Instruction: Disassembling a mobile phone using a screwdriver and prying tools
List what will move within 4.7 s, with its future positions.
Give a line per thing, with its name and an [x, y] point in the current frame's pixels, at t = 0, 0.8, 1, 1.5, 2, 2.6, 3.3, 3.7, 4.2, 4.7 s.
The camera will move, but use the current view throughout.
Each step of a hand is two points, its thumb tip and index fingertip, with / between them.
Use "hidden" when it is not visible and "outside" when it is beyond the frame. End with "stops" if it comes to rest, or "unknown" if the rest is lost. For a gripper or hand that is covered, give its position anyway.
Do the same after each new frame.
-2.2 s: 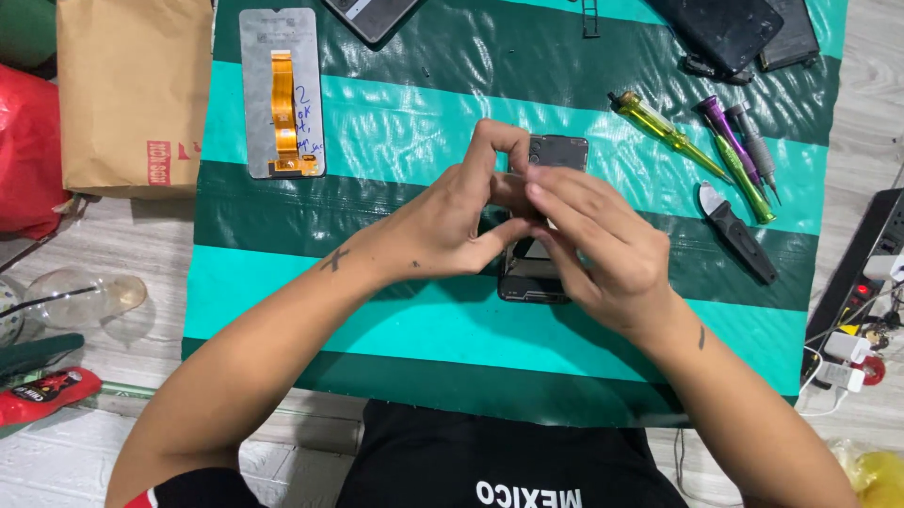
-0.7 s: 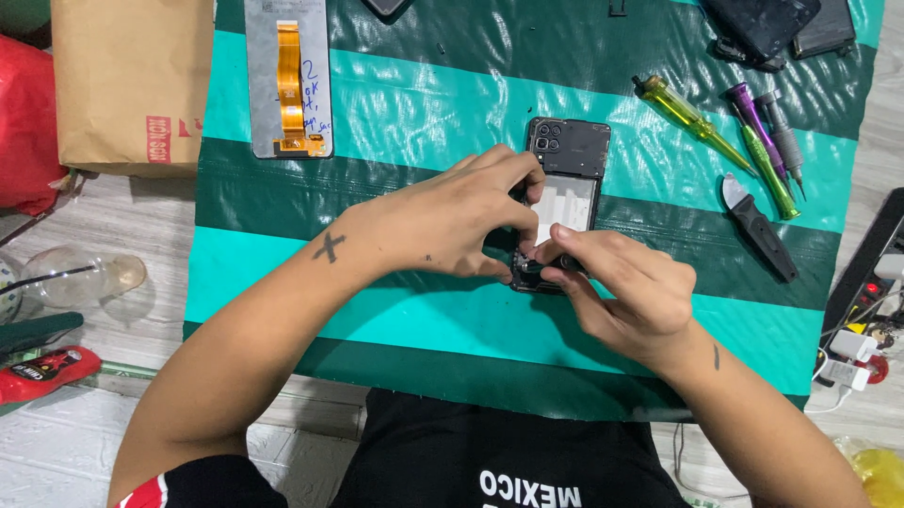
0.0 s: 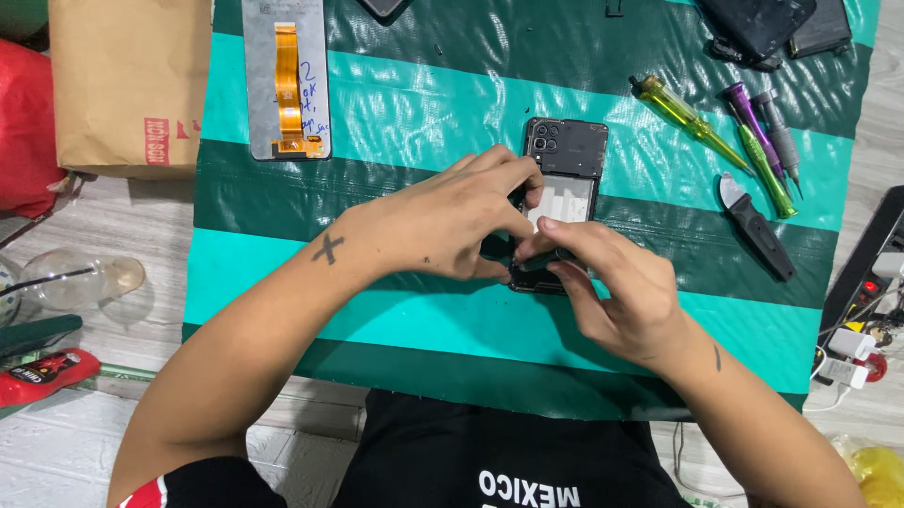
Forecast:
opened phone body with exposed internals: [561, 202] [567, 200] [576, 194] [622, 203] [622, 203] [622, 203] [622, 203] [622, 203] [617, 168] [614, 162]
black precision screwdriver: [541, 260] hidden hidden hidden hidden [794, 276] [695, 251] [688, 240] [680, 228] [657, 225]
left hand: [491, 280]/[510, 252] [498, 279]/[517, 249] [505, 265]/[531, 239] [530, 166]/[554, 155] [501, 35]/[508, 25] [584, 133]/[590, 126] [642, 222]/[627, 225] [612, 222]/[645, 211] [579, 257]/[593, 224] [576, 252]/[591, 216]
right hand: [551, 268]/[543, 221] [521, 295]/[521, 260] [560, 266]/[547, 252] [589, 233]/[587, 238] [863, 244]/[883, 224] [751, 223]/[786, 197] [655, 226]/[657, 224] [658, 217]/[659, 211] [657, 247]/[655, 227] [644, 239]/[630, 219]

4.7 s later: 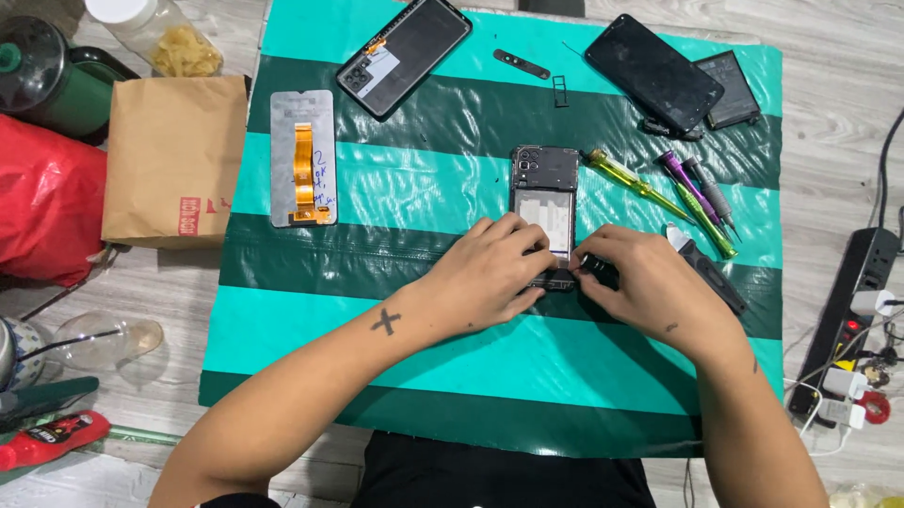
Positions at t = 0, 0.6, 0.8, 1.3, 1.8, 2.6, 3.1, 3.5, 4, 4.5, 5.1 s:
black precision screwdriver: [596, 267] [634, 241] [653, 234] [628, 314] [618, 296] [612, 293] [595, 273] [603, 259] [588, 262] [597, 264] [609, 268]
left hand: [535, 291]/[543, 262] [541, 293]/[552, 261] [543, 293]/[560, 263] [545, 290]/[560, 267] [547, 293]/[552, 268] [550, 295]/[553, 270] [568, 273]/[552, 270] [555, 296]/[552, 262] [556, 290]/[555, 264] stops
right hand: [587, 278]/[575, 264] [623, 254]/[589, 207] [630, 261]/[614, 209] [624, 321]/[642, 318] [609, 298]/[629, 303] [599, 288]/[616, 297] [589, 272]/[589, 240] [592, 257]/[590, 224] [606, 267]/[587, 214] [592, 260]/[582, 250] [599, 261]/[597, 227]

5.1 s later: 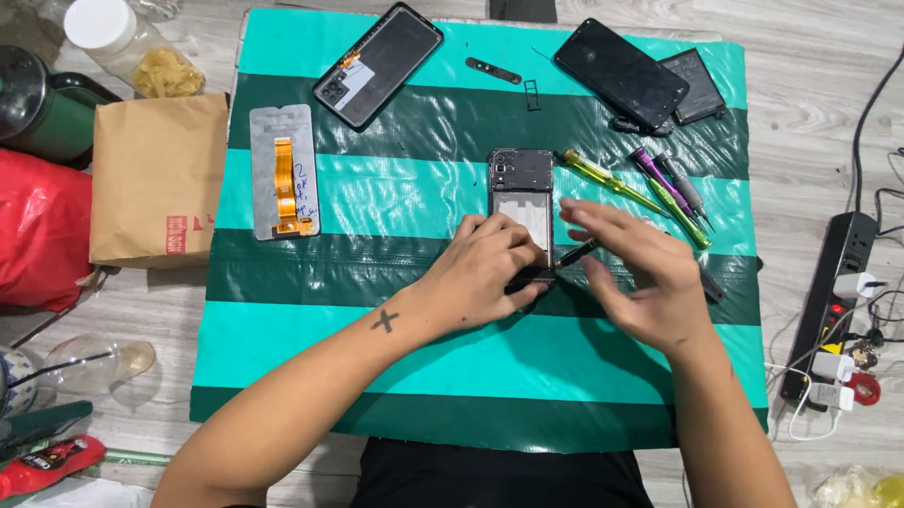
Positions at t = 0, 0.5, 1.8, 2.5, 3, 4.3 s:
opened phone body with exposed internals: [523, 214] [521, 213] [516, 217] [511, 233] [542, 217] [597, 186]
black phone back cover: [379, 66] [379, 66] [379, 66] [304, 88] [404, 173] [465, 253]
black precision screwdriver: [576, 254] hidden [599, 214] stops
left hand: [538, 288]/[531, 266] [538, 285]/[530, 268] [374, 126]/[320, 71] [212, 92]/[206, 36] [316, 105]/[383, 72] [410, 165]/[503, 145]
right hand: [571, 250]/[565, 217] [568, 253]/[557, 245] [492, 272]/[541, 190] [521, 285]/[551, 196] [564, 277]/[556, 211] [594, 276]/[610, 181]

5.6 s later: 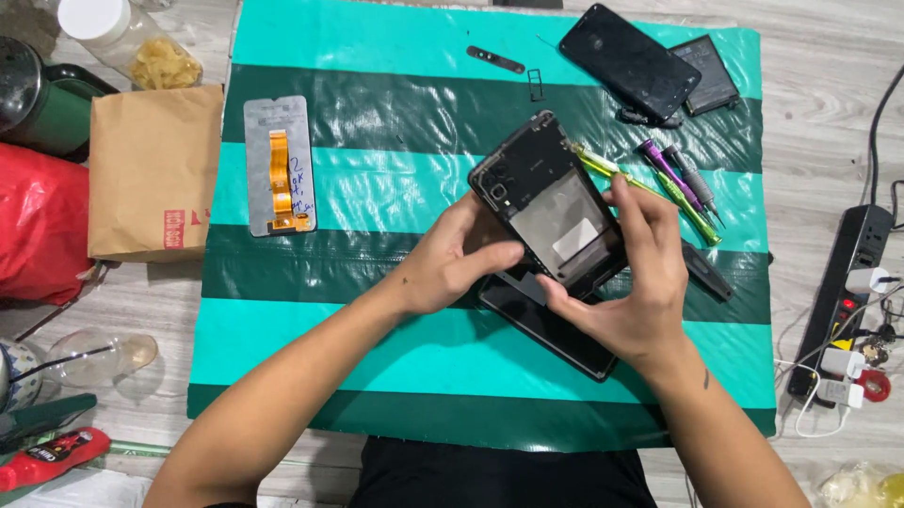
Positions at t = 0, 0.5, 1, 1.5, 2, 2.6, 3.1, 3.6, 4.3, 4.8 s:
opened phone body with exposed internals: [554, 209] [473, 141] [463, 136] [567, 229] [555, 249] [538, 255] [527, 245] [516, 240] stops
black phone back cover: [548, 322] [532, 310] [551, 301] [671, 269] [605, 256] [587, 259] [577, 261] [567, 260] stops
left hand: [511, 255]/[528, 199] [445, 174]/[443, 150] [437, 160]/[439, 137] [539, 272]/[551, 187] [538, 285]/[556, 210] [538, 277]/[552, 223] [529, 272]/[544, 239] [526, 264]/[538, 240] [531, 272]/[542, 221] [526, 264]/[541, 226]
right hand: [551, 273]/[615, 175] [542, 327]/[551, 289] [590, 346]/[575, 312] [695, 297]/[665, 262] [637, 288]/[605, 225] [621, 293]/[593, 234] [613, 296]/[585, 227] stops

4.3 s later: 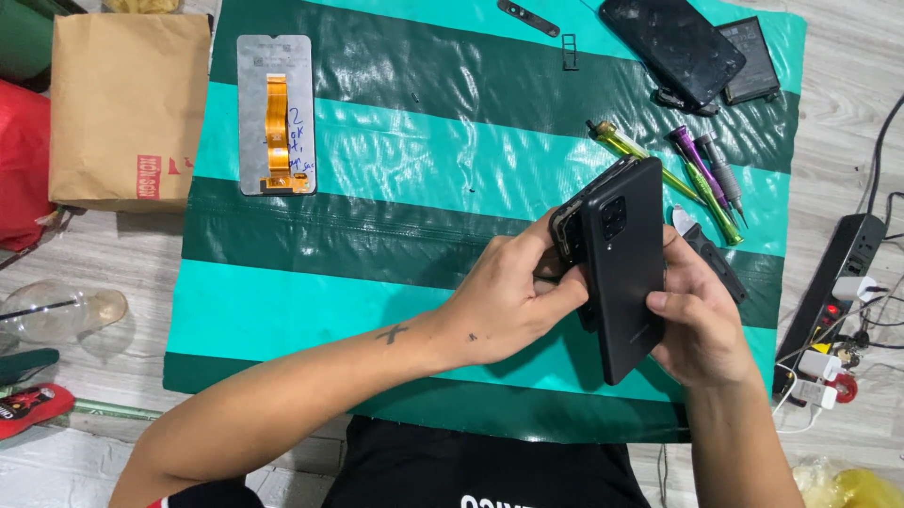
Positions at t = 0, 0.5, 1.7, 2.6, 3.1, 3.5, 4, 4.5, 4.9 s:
opened phone body with exposed internals: [571, 240] [569, 240] [622, 258] [639, 294] [630, 290] [636, 285] [636, 288] [632, 287] [609, 282]
black phone back cover: [626, 268] [626, 270] [611, 341] [613, 387] [605, 378] [603, 377] [605, 386] [640, 394] [660, 332]
left hand: [582, 278]/[601, 220] [576, 269]/[600, 226] [578, 281]/[616, 223] [586, 329]/[642, 266] [581, 317]/[627, 268] [579, 324]/[632, 260] [586, 352]/[634, 260] [566, 337]/[626, 243] [573, 332]/[620, 227]
right hand: [653, 308]/[632, 225] [653, 308]/[632, 229] [636, 365]/[660, 345] [628, 417]/[613, 355] [634, 414]/[604, 350] [634, 410]/[602, 348] [635, 418]/[611, 370] [658, 428]/[641, 390] [690, 356]/[662, 294]

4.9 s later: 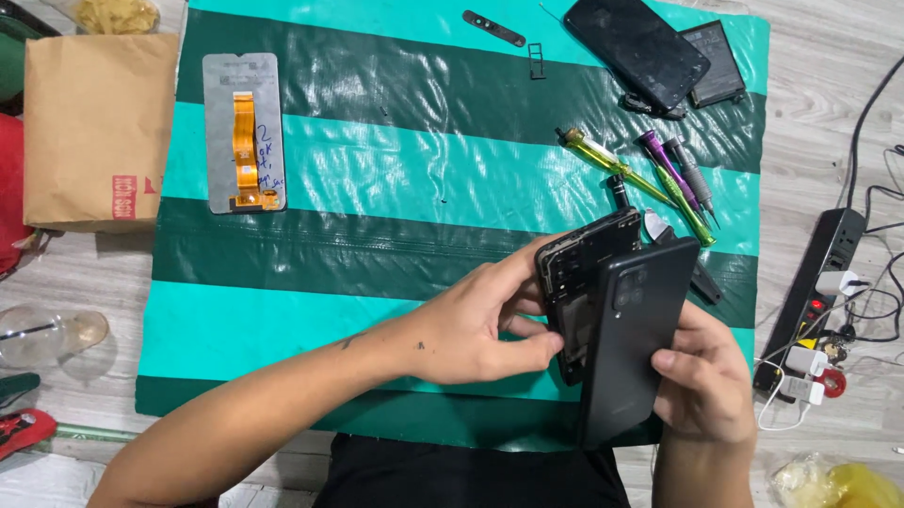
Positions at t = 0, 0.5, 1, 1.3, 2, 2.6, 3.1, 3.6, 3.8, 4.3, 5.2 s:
opened phone body with exposed internals: [579, 296] [564, 290] [561, 290] [555, 291] [552, 291] [600, 317] [601, 327] [595, 326] [591, 316] [577, 274] [576, 280]
black phone back cover: [636, 341] [623, 338] [620, 336] [616, 337] [615, 339] [629, 438] [624, 452] [612, 454] [625, 406] [634, 330] [582, 274]
left hand: [546, 347]/[588, 242] [546, 332]/[594, 244] [548, 329]/[588, 242] [546, 326]/[585, 242] [541, 314]/[566, 258] [554, 339]/[580, 287] [549, 349]/[581, 304] [551, 341]/[558, 309] [543, 325]/[550, 300] [524, 319]/[574, 221] [558, 290]/[552, 172]
right hand: [665, 364]/[636, 303] [652, 358]/[615, 292] [650, 354]/[617, 300] [647, 355]/[611, 299] [643, 361]/[610, 300] [647, 434]/[609, 432] [619, 453]/[605, 442] [604, 451]/[597, 446] [647, 442]/[621, 408] [664, 350]/[696, 289] [530, 354]/[591, 253]

